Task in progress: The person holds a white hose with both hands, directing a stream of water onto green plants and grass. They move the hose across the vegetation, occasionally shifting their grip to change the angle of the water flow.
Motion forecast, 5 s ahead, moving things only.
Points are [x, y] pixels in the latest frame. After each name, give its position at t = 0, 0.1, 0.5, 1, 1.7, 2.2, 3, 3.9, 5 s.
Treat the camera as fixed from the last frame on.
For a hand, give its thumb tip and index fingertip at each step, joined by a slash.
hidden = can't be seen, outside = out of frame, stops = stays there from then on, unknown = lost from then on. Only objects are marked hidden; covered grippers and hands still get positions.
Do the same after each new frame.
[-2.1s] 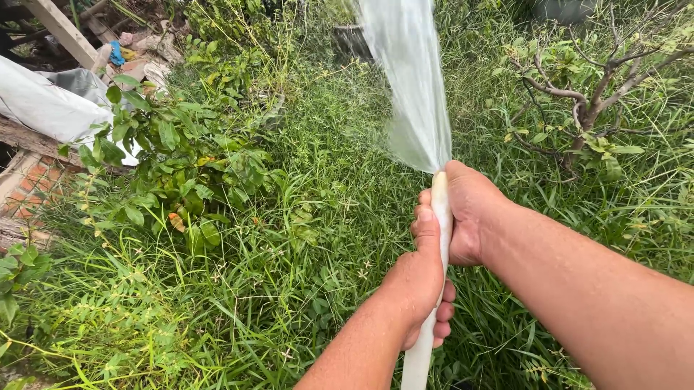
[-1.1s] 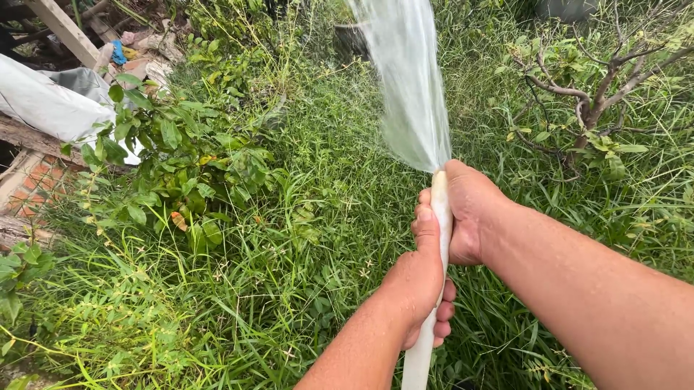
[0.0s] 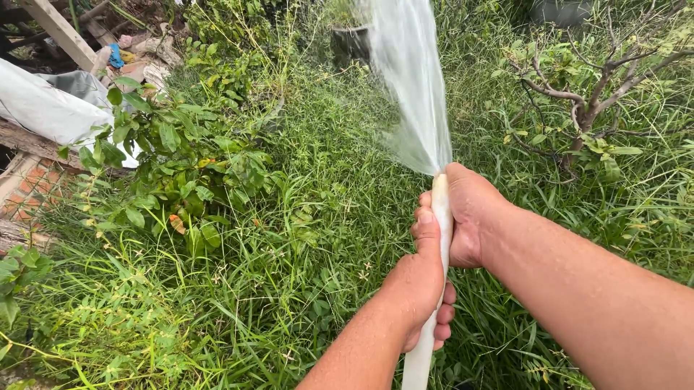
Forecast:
white garden hose: [445, 275] [445, 276] [446, 278] [443, 283] [466, 303] [490, 315] [493, 318] [503, 322] [502, 323]
left hand: [422, 218]/[448, 296] [424, 216]/[448, 297] [424, 217]/[451, 297] [420, 220]/[449, 304] [446, 234]/[471, 322] [478, 247]/[492, 338] [482, 247]/[494, 341] [492, 249]/[503, 347] [490, 252]/[501, 348]
right hand: [437, 176]/[424, 189] [441, 173]/[425, 188] [441, 178]/[424, 188] [439, 179]/[424, 196] [470, 187]/[451, 201] [498, 200]/[479, 213] [501, 205]/[486, 214] [513, 208]/[498, 224] [515, 210]/[494, 218]

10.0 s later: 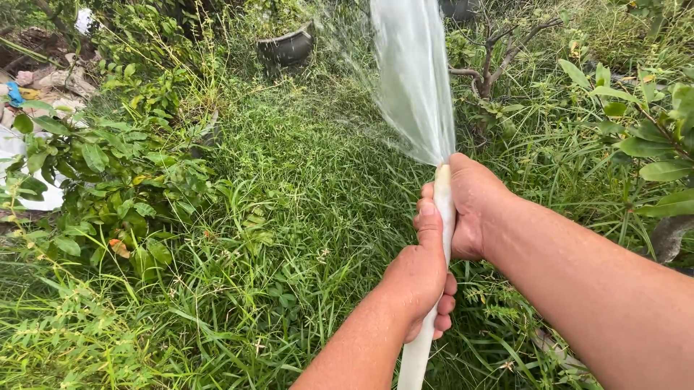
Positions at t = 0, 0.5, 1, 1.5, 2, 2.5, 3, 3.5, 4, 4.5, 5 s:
white garden hose: [447, 265] [447, 265] [447, 266] [448, 265] [450, 265] [456, 266] [460, 267] [464, 270] [471, 271] stops
left hand: [424, 204]/[450, 287] [424, 203]/[449, 285] [424, 202]/[449, 286] [426, 202]/[451, 286] [429, 203]/[453, 285] [436, 203]/[458, 286] [444, 204]/[463, 286] [451, 204]/[466, 289] [460, 206]/[471, 289] stops
right hand: [439, 165]/[429, 180] [441, 165]/[428, 183] [441, 165]/[428, 181] [442, 166]/[430, 183] [445, 166]/[432, 182] [455, 164]/[440, 176] [465, 162]/[448, 177] [475, 167]/[458, 181] [487, 167]/[468, 181] [492, 171]/[475, 180] [486, 168]/[471, 183]

